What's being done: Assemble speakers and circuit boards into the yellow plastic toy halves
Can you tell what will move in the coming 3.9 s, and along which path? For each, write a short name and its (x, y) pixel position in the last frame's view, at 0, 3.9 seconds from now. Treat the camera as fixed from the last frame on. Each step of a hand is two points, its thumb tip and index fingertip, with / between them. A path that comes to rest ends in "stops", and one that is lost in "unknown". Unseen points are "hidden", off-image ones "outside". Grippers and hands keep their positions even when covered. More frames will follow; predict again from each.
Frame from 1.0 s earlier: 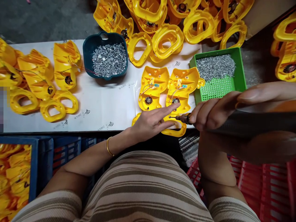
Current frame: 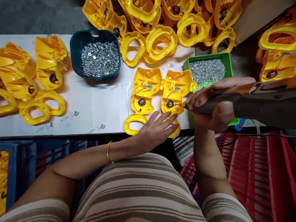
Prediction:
grey electric screwdriver: (247, 106) (229, 116)
left hand: (168, 131)/(177, 124) (169, 137)/(170, 126)
right hand: (221, 101)/(221, 88) (192, 117)/(203, 105)

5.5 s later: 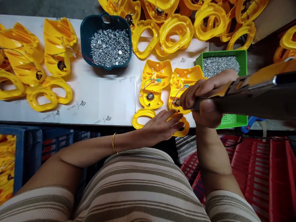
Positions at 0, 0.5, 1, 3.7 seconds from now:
grey electric screwdriver: (245, 101) (272, 114) (291, 133) hidden
left hand: (173, 128)/(183, 123) (176, 139)/(183, 125) (126, 61)/(116, 50) (154, 134)/(163, 119)
right hand: (189, 101)/(187, 90) (258, 135)/(247, 95) outside unknown

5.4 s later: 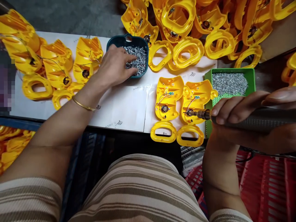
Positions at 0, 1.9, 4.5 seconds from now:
grey electric screwdriver: (261, 119) hidden (229, 138)
left hand: (139, 71)/(135, 61) (162, 112)/(162, 118) (163, 123)/(165, 124)

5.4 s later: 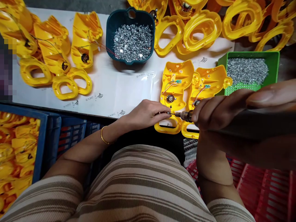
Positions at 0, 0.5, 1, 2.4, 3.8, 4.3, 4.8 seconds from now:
grey electric screwdriver: (258, 124) (254, 122) (251, 96) hidden outside stops
yellow toy half with speaker: (172, 94) (172, 94) (173, 94) (172, 96) hidden (169, 87) (165, 84)
yellow toy half with speaker: (200, 96) (200, 96) (200, 96) (200, 96) hidden (185, 118) (186, 119)
blue hot glue gun: hidden hidden (294, 129) (294, 129) hidden outside (288, 211)
left hand: (170, 114)/(171, 114) (171, 116)/(173, 111) (167, 138)/(180, 122) (167, 135)/(179, 124) unknown

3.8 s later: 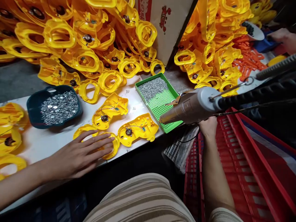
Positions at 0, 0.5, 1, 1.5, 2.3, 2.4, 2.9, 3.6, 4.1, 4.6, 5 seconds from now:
yellow toy half with speaker: hidden (104, 117) (97, 117) stops
blue hot glue gun: hidden (214, 113) (203, 156) (174, 138) (173, 140) (173, 139) (173, 140) (171, 142) (166, 128) (152, 110) (148, 109)
right hand: (196, 112)/(201, 113) (201, 116)/(204, 115) (178, 160)/(171, 151) (166, 148)/(165, 148) (166, 149)/(169, 152) (166, 149)/(170, 152) (168, 149)/(172, 152) (167, 153)/(175, 161) (160, 139)/(159, 136) (147, 122)/(156, 130) (145, 119)/(155, 126)

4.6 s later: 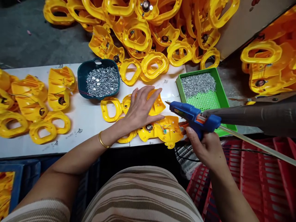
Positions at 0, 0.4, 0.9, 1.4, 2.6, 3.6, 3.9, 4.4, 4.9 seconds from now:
blue hot glue gun: (195, 118) (191, 115) (190, 116) (189, 115) outside (239, 130) stops
left hand: (165, 116)/(162, 90) (165, 116)/(161, 89) (165, 117)/(161, 90) (165, 117)/(161, 91) (165, 120)/(162, 93) (150, 137)/(144, 118) (150, 135)/(144, 117) (152, 132)/(151, 119) (167, 132)/(164, 132)
right hand: (185, 128)/(190, 140) (183, 125)/(189, 135) (182, 124)/(188, 134) (181, 124)/(190, 136) (276, 204)/(251, 183) (164, 135)/(160, 131) (150, 122)/(152, 122) (164, 128)/(164, 129) (173, 132)/(170, 122)

